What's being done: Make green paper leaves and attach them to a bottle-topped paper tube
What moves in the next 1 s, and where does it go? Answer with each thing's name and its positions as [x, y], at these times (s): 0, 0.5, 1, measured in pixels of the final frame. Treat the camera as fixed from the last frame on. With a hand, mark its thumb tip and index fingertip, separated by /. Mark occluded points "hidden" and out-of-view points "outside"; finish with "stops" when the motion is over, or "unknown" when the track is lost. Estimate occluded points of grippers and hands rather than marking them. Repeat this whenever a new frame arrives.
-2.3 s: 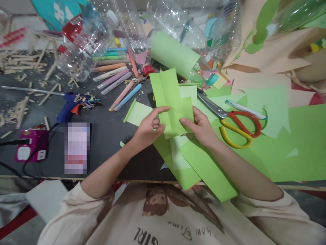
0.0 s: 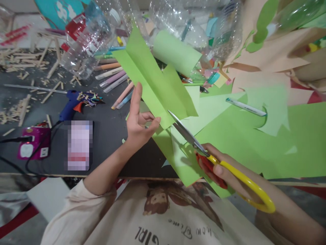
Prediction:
scissors with red and yellow handles: [209, 157] [205, 154] [201, 153]

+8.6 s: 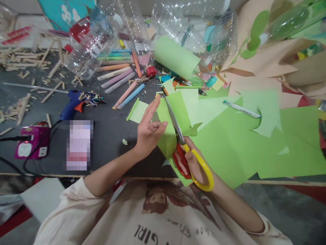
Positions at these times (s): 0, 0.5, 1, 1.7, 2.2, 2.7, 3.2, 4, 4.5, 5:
scissors with red and yellow handles: [185, 147] [186, 145] [227, 135] [218, 128] [228, 129] stops
creased green paper piece: [167, 126] [166, 130] [162, 127] [163, 126] [162, 124] [169, 119] [170, 123] [178, 108] [181, 118] [179, 118]
left hand: [168, 121]/[160, 97] [167, 119]/[161, 98] [162, 112]/[161, 101] [164, 113]/[167, 105] [159, 107]/[163, 102] [174, 121]/[173, 123] [175, 125]/[173, 105] [166, 114]/[163, 108] [168, 119]/[168, 113] [171, 118]/[169, 114]
right hand: [185, 152]/[175, 148] [184, 147]/[175, 144] [218, 138]/[218, 130] [220, 124]/[211, 121] [166, 136]/[160, 139] [168, 129]/[178, 139] [177, 121]/[175, 118] [194, 106]/[194, 112] [177, 117]/[178, 130] [175, 117]/[177, 129]

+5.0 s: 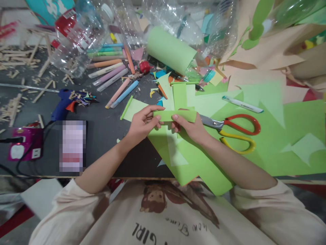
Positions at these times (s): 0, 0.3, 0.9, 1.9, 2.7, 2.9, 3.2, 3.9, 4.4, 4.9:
right hand: [169, 115]/[173, 128] [173, 112]/[174, 126] [181, 110]/[178, 121] [171, 132]/[171, 131] [173, 114]/[175, 128] [174, 113]/[175, 129] [175, 110]/[177, 126] [169, 118]/[178, 127] stops

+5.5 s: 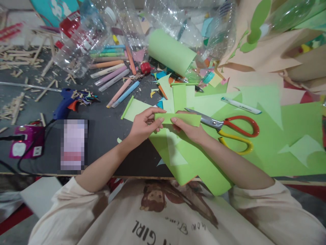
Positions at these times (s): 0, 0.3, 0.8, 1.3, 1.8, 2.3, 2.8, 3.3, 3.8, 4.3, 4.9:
left hand: [167, 119]/[165, 114] [167, 118]/[165, 114] [168, 118]/[164, 115] [165, 114]/[162, 110] [162, 111]/[160, 110] [166, 113]/[159, 112] [164, 113]/[155, 113] [164, 112]/[154, 117] [163, 114]/[157, 117] [161, 113]/[158, 104] [166, 114]/[161, 116]
right hand: [170, 117]/[177, 128] [169, 116]/[175, 129] [169, 118]/[176, 129] [169, 114]/[173, 126] [170, 112]/[174, 125] [168, 115]/[173, 126] [171, 113]/[175, 126] [172, 114]/[174, 126] [173, 111]/[176, 126] [172, 112]/[175, 125] [167, 121]/[172, 128]

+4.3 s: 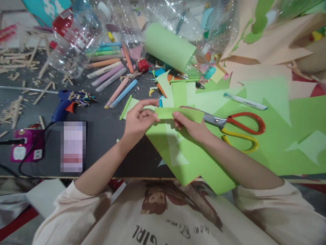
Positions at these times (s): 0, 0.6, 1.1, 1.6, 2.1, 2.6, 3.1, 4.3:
creased green paper piece: [179, 113] [174, 112] [163, 114] [163, 116] [164, 116] [166, 112] stops
left hand: [160, 112]/[157, 103] [165, 113]/[161, 115] [166, 113]/[163, 113] [169, 116]/[165, 116] [169, 117]/[165, 117] [162, 113]/[158, 117] [164, 111]/[155, 117] [164, 110]/[157, 115]
right hand: [172, 111]/[176, 124] [167, 121]/[172, 127] [172, 115]/[172, 117] [171, 117]/[173, 122] [171, 117]/[174, 123] [172, 112]/[177, 119] [172, 112]/[177, 119] [175, 110]/[176, 113]

